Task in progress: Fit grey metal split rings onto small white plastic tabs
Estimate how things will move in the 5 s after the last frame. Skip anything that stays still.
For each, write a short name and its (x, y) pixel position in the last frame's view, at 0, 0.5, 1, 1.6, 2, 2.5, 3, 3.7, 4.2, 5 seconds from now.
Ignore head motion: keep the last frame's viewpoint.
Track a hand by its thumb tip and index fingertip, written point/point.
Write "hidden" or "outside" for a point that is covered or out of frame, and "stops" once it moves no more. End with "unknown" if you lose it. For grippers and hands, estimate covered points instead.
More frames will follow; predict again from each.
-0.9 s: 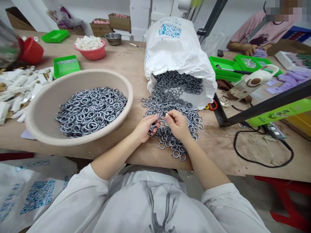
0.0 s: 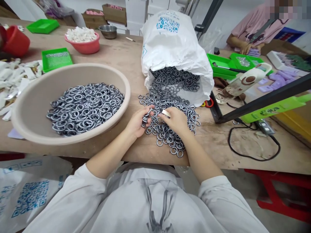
small white plastic tab: (166, 113) (170, 111) (165, 115) (171, 110) (161, 117) (162, 114) (166, 114) (161, 117) (164, 115) (169, 112)
handful of grey metal rings: (145, 120) (147, 122) (154, 127) (152, 126) (151, 125) (143, 117) (151, 123) (152, 124) (153, 124) (152, 121)
left hand: (153, 110)/(154, 108) (155, 113)/(152, 113) (165, 119)/(160, 121) (161, 115)/(158, 121) (160, 116)/(155, 120) (146, 109)/(149, 105) (160, 114)/(158, 115) (159, 116)/(156, 118) (160, 116)/(159, 117) (161, 114)/(157, 115)
right hand: (160, 114)/(164, 116) (165, 111)/(164, 114) (161, 112)/(157, 117) (164, 110)/(163, 116) (159, 117)/(164, 126) (159, 116)/(162, 116) (158, 114)/(161, 116) (159, 118)/(160, 123) (165, 108)/(166, 114) (162, 112)/(163, 116)

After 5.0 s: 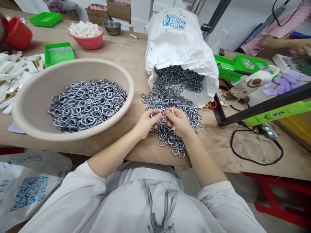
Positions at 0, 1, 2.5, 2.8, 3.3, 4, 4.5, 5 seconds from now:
small white plastic tab: (173, 111) (165, 117) (178, 112) (191, 104) (177, 109) (174, 114) (173, 114) (166, 119)
handful of grey metal rings: (154, 120) (157, 123) (158, 122) (96, 93) hidden hidden hidden hidden
left hand: (165, 113)/(160, 115) (165, 117)/(160, 120) (169, 121)/(164, 125) (112, 91)/(107, 88) (147, 113)/(146, 106) (167, 110)/(160, 118) (168, 112)/(163, 120) (165, 112)/(160, 118)
right hand: (165, 111)/(166, 115) (163, 119)/(162, 126) (171, 110)/(170, 115) (187, 103)/(187, 108) (173, 111)/(175, 110) (164, 117)/(166, 115) (165, 116)/(164, 115) (161, 120)/(168, 127)

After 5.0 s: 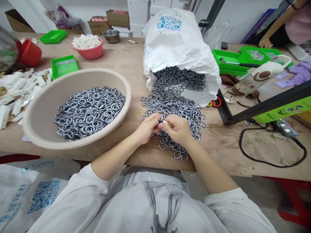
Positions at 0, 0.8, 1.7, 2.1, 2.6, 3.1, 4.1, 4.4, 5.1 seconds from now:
small white plastic tab: (164, 122) hidden (173, 114) (172, 113) (162, 121) (175, 108) (172, 115) (164, 121) (168, 116)
handful of grey metal rings: (159, 122) (162, 123) (158, 121) (157, 125) (156, 123) (157, 121) (159, 122) (157, 124) (149, 118)
left hand: (163, 116)/(158, 121) (167, 120)/(161, 128) (158, 113)/(161, 116) (164, 115)/(159, 124) (162, 115)/(158, 122) (161, 117)/(163, 117) (163, 114)/(160, 123) (162, 114)/(157, 121) (152, 110)/(154, 109)
right hand: (159, 124)/(168, 130) (175, 109)/(177, 117) (165, 113)/(166, 118) (164, 114)/(162, 116) (158, 122)/(165, 128) (167, 110)/(172, 111) (163, 117)/(163, 118) (159, 123)/(163, 128) (166, 117)/(169, 118)

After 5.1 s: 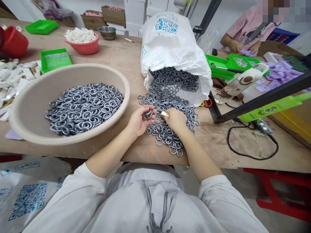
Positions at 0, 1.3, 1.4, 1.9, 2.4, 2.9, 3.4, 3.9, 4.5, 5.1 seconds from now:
small white plastic tab: (165, 114) (166, 114) (167, 113) (162, 118) (161, 119) (164, 116) (166, 115) (164, 115) (170, 108) (169, 112)
handful of grey metal rings: (148, 115) (156, 121) (156, 123) (154, 120) (154, 121) (152, 120) (146, 115) (147, 117) (156, 121) (160, 120)
left hand: (151, 107)/(153, 106) (165, 113)/(158, 121) (165, 113)/(159, 121) (161, 108)/(156, 119) (160, 108)/(156, 119) (158, 109)/(156, 120) (149, 105)/(152, 108) (150, 102)/(152, 114) (160, 111)/(160, 116) (165, 113)/(163, 119)
right hand: (163, 115)/(166, 116) (158, 115)/(158, 116) (159, 114)/(159, 116) (158, 118)/(165, 124) (156, 120)/(165, 126) (163, 110)/(168, 119) (163, 117)/(166, 117) (160, 119)/(162, 116) (165, 109)/(166, 115) (162, 114)/(159, 112)

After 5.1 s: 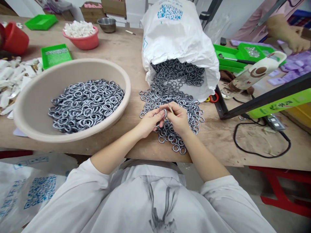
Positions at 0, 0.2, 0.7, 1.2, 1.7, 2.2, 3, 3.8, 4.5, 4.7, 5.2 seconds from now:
small white plastic tab: (171, 108) (168, 109) (164, 113) (166, 107) (172, 108) (175, 104) (165, 113) (169, 109) (169, 112) (166, 113) (166, 114)
handful of grey metal rings: (161, 116) (158, 120) (156, 117) (145, 113) (154, 114) (157, 119) (147, 109) (157, 116) stops
left hand: (167, 110)/(165, 116) (166, 109)/(163, 116) (165, 110)/(160, 116) (149, 105)/(151, 102) (163, 107)/(160, 113) (166, 108)/(162, 115) (153, 99)/(154, 101) (166, 108)/(161, 111) (164, 109)/(160, 114) (164, 109)/(160, 114) (168, 114)/(163, 118)
right hand: (163, 111)/(160, 109) (163, 110)/(161, 109) (162, 111)/(168, 120) (164, 109)/(165, 109) (163, 106)/(165, 114) (169, 104)/(166, 110) (160, 115)/(164, 115) (162, 106)/(162, 111) (165, 112)/(167, 117) (162, 115)/(165, 119) (171, 105)/(170, 111)

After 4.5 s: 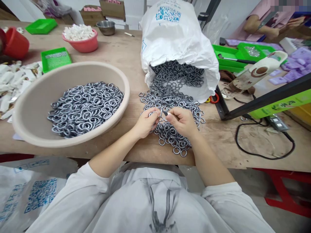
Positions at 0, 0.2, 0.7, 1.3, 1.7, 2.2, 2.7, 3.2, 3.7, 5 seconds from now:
small white plastic tab: (169, 114) (166, 116) (166, 116) (165, 116) (159, 116) (163, 111) (163, 116) (166, 114) (162, 116) (154, 122)
handful of grey metal rings: (155, 116) (156, 117) (155, 118) (104, 101) (99, 104) hidden hidden hidden hidden hidden
grey metal split ring: hidden hidden hidden hidden hidden hidden (156, 116) (157, 116) (156, 119) (149, 122)
left hand: (164, 111)/(159, 116) (164, 111)/(159, 116) (168, 116)/(162, 120) (113, 101)/(110, 93) (108, 108)/(99, 106) (145, 124)/(144, 122) (159, 120)/(158, 125) (159, 116)/(157, 120) (157, 115)/(153, 124) (151, 111)/(148, 123)
right hand: (165, 114)/(167, 119) (162, 117)/(164, 121) (171, 108)/(170, 113) (160, 118)/(163, 118) (158, 117)/(158, 118) (157, 114)/(158, 113) (155, 121)/(154, 115) (157, 114)/(159, 116) (159, 117)/(161, 121) (150, 124)/(156, 126)

